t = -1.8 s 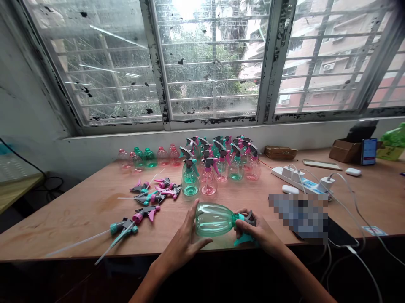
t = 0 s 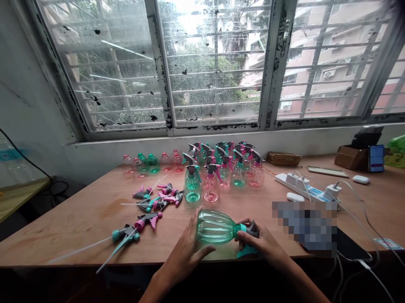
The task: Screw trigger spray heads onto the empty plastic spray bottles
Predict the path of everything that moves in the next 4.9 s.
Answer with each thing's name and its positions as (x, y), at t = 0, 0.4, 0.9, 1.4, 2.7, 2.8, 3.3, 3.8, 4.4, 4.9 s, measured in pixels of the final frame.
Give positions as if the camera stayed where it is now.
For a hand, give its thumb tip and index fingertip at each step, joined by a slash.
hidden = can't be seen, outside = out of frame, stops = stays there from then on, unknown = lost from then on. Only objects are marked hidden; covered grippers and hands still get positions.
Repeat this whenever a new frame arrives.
green spray bottle with teal trigger head: (221, 228) (221, 228) (221, 228) (221, 226) (222, 227) (221, 227) (221, 228) (217, 243) (239, 189) (230, 188)
left hand: (212, 246)/(200, 208) (211, 248)/(200, 210) (209, 243)/(201, 211) (205, 237)/(201, 212) (203, 236)/(201, 220) (206, 240)/(201, 222) (205, 246)/(199, 219) (202, 257)/(196, 221) (217, 250)/(211, 218) (219, 251)/(216, 221)
right hand: (238, 232)/(239, 229) (237, 232)/(238, 232) (236, 233)/(237, 234) (237, 231)/(237, 232) (239, 229)/(237, 235) (238, 231)/(236, 236) (238, 238)/(238, 237) (240, 247)/(235, 242) (242, 176)/(244, 172) (226, 174)/(228, 170)

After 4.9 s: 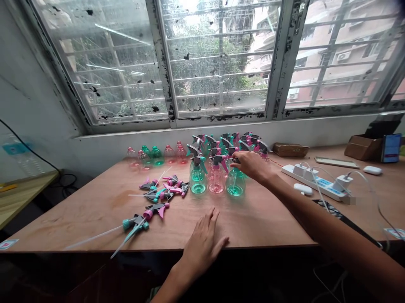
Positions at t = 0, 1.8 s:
left hand: (226, 239)/(222, 211) (227, 239)/(226, 222)

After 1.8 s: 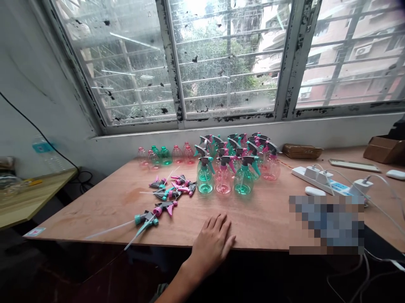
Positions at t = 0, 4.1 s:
clear pink plastic bottle: (153, 160) (142, 222)
left hand: (234, 238)/(233, 221) (147, 221)/(141, 200)

